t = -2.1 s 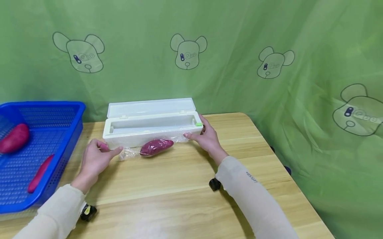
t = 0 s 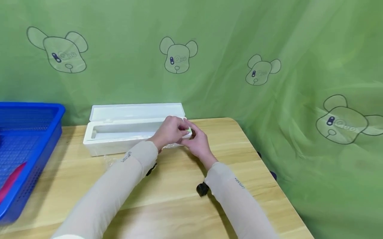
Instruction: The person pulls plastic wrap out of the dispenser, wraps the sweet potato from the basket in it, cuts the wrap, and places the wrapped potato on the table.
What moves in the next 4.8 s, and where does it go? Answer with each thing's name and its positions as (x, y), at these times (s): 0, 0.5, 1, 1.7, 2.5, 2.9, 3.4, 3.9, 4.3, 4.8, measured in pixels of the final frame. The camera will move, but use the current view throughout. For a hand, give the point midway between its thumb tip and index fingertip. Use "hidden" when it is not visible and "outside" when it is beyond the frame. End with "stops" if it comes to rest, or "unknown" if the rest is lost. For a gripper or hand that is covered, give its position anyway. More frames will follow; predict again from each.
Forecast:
clear plastic wrap sheet: (113, 161) (110, 161) (145, 151) (141, 153) (142, 153) (142, 154) (136, 159) (143, 154) stops
green slide cutter: (189, 131) (187, 131) (150, 133) (87, 137) stops
left hand: (198, 131) (189, 133) (155, 136) (97, 136) (109, 146) (114, 146) (113, 161) (134, 152) (138, 159) (131, 160)
right hand: (190, 129) (189, 130) (189, 130) (189, 129) (189, 137) (183, 146) (181, 159) (171, 150) (168, 157) (174, 155)

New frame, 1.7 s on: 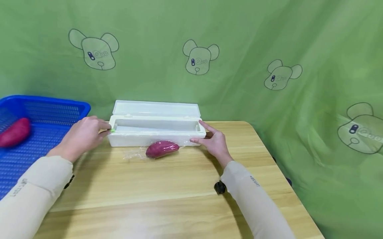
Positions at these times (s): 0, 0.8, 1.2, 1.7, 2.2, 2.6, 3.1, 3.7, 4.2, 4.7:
clear plastic wrap sheet: (159, 149) (159, 149) (159, 149) (154, 154) (161, 150) (161, 149) (161, 149) (159, 151) (161, 149) (167, 151)
left hand: (121, 130) (130, 140) (136, 140) (134, 154) (154, 147) (157, 154) (150, 155) (149, 156) (154, 149) (164, 155)
right hand: (204, 129) (205, 136) (199, 145) (196, 157) (188, 148) (185, 154) (189, 153) (190, 152) (187, 150) (192, 155)

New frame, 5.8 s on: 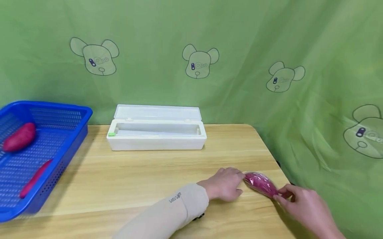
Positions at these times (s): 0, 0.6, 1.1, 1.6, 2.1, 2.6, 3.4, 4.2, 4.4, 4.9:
clear plastic wrap sheet: hidden hidden hidden (161, 135) (161, 134) (162, 130) (160, 125) (161, 117) (160, 118) (159, 120)
left hand: (253, 181) (233, 175) (145, 130) (144, 132) (144, 134) (144, 128) (140, 114) (139, 102) (140, 102) (138, 106)
right hand: (283, 195) (278, 190) (218, 145) (199, 131) (198, 131) (202, 126) (200, 118) (203, 111) (202, 113) (200, 115)

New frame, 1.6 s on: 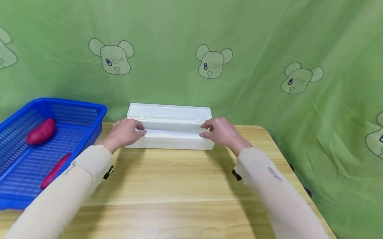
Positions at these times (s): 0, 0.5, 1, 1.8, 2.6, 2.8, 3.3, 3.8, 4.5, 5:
clear plastic wrap sheet: (172, 134) (172, 134) (173, 130) (171, 124) (173, 117) (172, 117) (171, 119) (168, 119) (170, 119) (170, 115)
left hand: (156, 130) (156, 133) (155, 126) (153, 113) (152, 102) (153, 102) (151, 105) (149, 106) (148, 101) (148, 96)
right hand: (210, 132) (209, 131) (213, 127) (211, 118) (214, 111) (213, 114) (212, 115) (210, 115) (210, 115) (212, 112)

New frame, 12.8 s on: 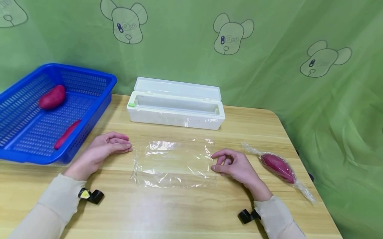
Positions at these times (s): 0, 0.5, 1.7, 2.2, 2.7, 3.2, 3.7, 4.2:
purple sweet potato: (67, 134) (67, 134) (67, 134) (62, 111) (58, 90) (168, 129) (181, 149) (181, 146)
right hand: (221, 162) (223, 160) (222, 165) (223, 165) (223, 165) (224, 165) (223, 166) (227, 168)

